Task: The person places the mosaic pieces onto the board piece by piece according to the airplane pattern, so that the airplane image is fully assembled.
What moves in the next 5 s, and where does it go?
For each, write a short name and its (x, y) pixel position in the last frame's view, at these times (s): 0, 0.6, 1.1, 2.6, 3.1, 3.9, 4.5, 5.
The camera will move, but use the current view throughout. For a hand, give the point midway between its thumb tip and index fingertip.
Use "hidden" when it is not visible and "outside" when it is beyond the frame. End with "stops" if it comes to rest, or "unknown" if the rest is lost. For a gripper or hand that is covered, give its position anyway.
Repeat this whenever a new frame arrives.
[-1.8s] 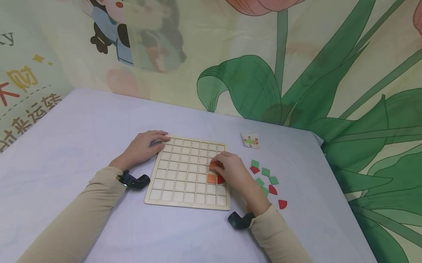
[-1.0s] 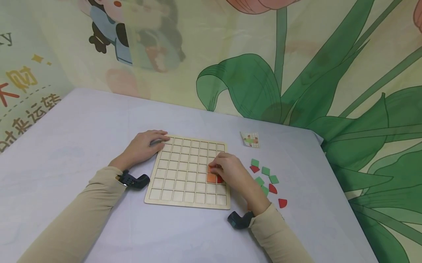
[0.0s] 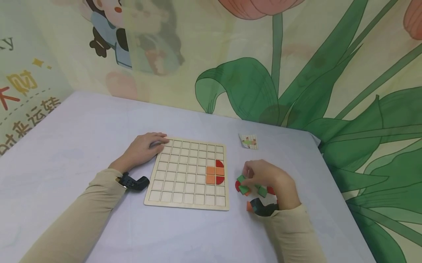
green square tile: (242, 179) (240, 178) (236, 175) (201, 170) stops
green square tile: (253, 164) (253, 164) (253, 164) (253, 164) (253, 164) (254, 162) (253, 163) (206, 172)
right hand: (242, 181) (237, 180) (232, 176) (201, 168) (200, 170) (252, 163) (253, 164) (208, 170)

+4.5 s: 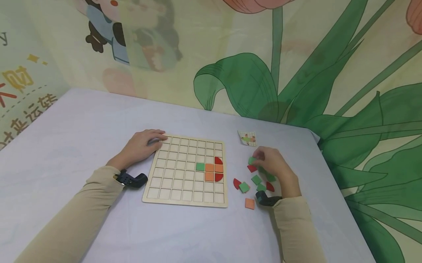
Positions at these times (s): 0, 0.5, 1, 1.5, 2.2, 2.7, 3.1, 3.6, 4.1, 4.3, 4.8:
green square tile: (252, 161) (205, 170) (199, 175) stops
green square tile: (262, 170) (262, 170) (262, 170) (262, 170) (263, 169) (240, 150) (195, 161) (190, 166) stops
right hand: (252, 161) (207, 168) (199, 173) (200, 175) (260, 169) (239, 151) (196, 161) (191, 164) (190, 166) stops

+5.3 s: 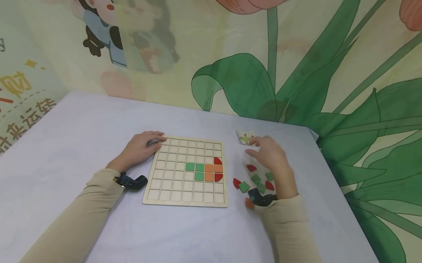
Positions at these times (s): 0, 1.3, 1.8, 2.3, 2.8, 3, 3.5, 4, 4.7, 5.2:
green square tile: (270, 177) (254, 144) (194, 158) (178, 165) stops
green square tile: (256, 179) (256, 179) (256, 179) (256, 179) (256, 179) (256, 179) (256, 179) (256, 179) (254, 177) (242, 155)
right hand: (245, 152) (252, 144) (194, 158) (178, 162) (179, 164) (178, 164) (180, 166) (249, 174) (254, 181) (236, 162)

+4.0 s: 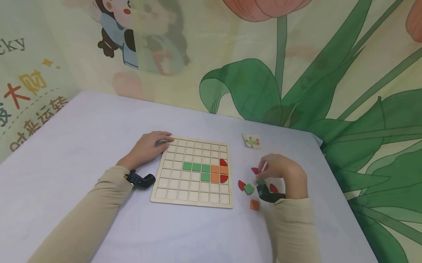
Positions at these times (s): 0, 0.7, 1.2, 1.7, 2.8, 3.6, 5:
green square tile: (260, 181) (259, 179) (248, 157) (201, 167) (195, 176) stops
green square tile: (249, 189) (249, 189) (249, 189) (249, 189) (249, 189) hidden (185, 174)
right hand: (254, 176) (259, 183) (241, 164) (196, 169) (194, 176) (247, 185) (184, 172)

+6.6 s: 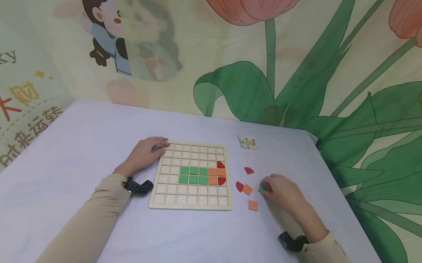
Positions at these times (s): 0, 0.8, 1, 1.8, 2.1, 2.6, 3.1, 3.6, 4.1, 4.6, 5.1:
green square tile: (262, 188) (175, 178) stops
red quarter-circle tile: (249, 170) (249, 170) (249, 170) (249, 170) (248, 170) (248, 169) (245, 169) (195, 162) (176, 166) (173, 169) (173, 171)
right hand: (260, 191) (173, 179) (172, 180) (177, 187) (222, 162) (247, 173) (243, 172) (196, 160) (174, 164) (172, 167) (173, 168)

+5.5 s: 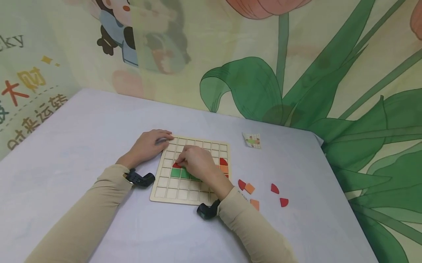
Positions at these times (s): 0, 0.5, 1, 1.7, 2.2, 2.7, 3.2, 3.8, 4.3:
red quarter-circle tile: (284, 202) (284, 202) (291, 195) (259, 158) (177, 165) (165, 172) stops
right hand: (177, 164) (253, 171) (286, 200) (253, 162) (176, 164) (161, 171) (161, 176) (170, 179) (237, 183)

